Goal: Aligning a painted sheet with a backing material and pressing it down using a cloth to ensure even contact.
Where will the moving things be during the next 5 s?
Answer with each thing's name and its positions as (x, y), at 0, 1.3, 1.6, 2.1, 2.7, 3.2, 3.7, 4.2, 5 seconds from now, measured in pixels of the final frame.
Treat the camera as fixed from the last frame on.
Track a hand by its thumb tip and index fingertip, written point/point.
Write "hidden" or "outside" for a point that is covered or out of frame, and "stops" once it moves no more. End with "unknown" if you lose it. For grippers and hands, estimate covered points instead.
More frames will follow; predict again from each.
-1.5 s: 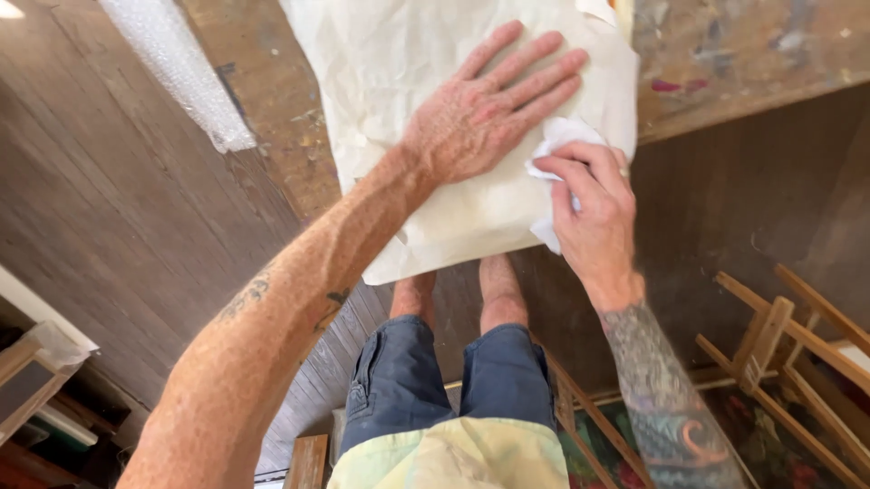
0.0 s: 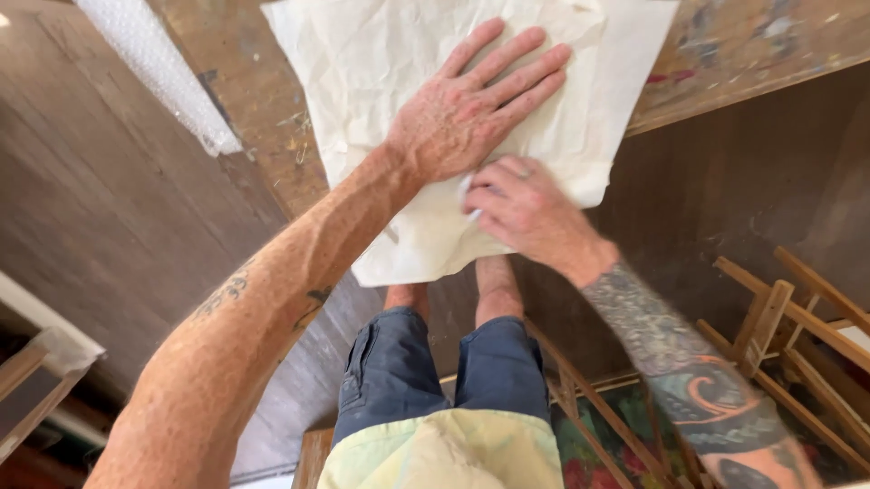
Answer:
large creased white paper: (462, 122) (467, 131) (636, 109) outside outside stops
crumpled white cloth: (470, 197) (547, 258) (694, 241) outside outside outside hidden hidden hidden
orange and blue painting on white backing: hidden outside outside outside outside outside (466, 2) (481, 30) (483, 59)
left hand: (513, 98)/(570, 69) (520, 110)/(577, 73) (669, 83)/(763, 28) outside (698, 198)/(703, 171) (555, 185)/(545, 186) (560, 173)/(548, 180) (542, 172)/(535, 185) (560, 165)/(552, 171)
right hand: (482, 201)/(477, 209) (545, 218)/(570, 203) (732, 191)/(748, 203) outside outside outside unknown

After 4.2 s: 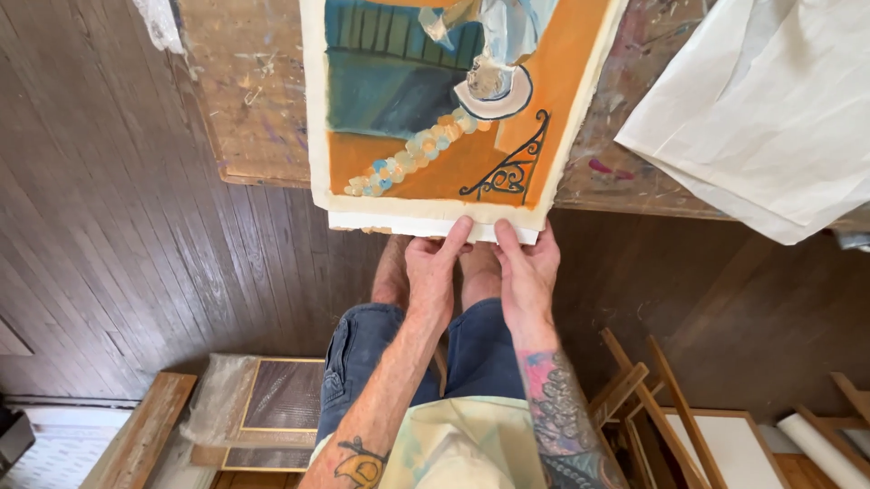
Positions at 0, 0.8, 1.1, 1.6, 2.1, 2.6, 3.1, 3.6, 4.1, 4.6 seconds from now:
orange and blue painting on white backing: (455, 75) (450, 99) (451, 99) (450, 98) (449, 101) (450, 109) stops
left hand: (473, 215)/(465, 222) (491, 214)/(484, 215) (488, 215)/(481, 215) (484, 220)/(478, 214) (454, 217)/(452, 210) (457, 227)/(452, 215) (461, 226)/(457, 218) (462, 225)/(457, 215) (498, 223)/(475, 202) (500, 226)/(474, 202)
right hand: (500, 219)/(518, 202) (540, 217)/(544, 217) (543, 217)/(545, 222) (548, 218)/(544, 224) (547, 223)/(543, 227) (545, 229)/(540, 230) stops

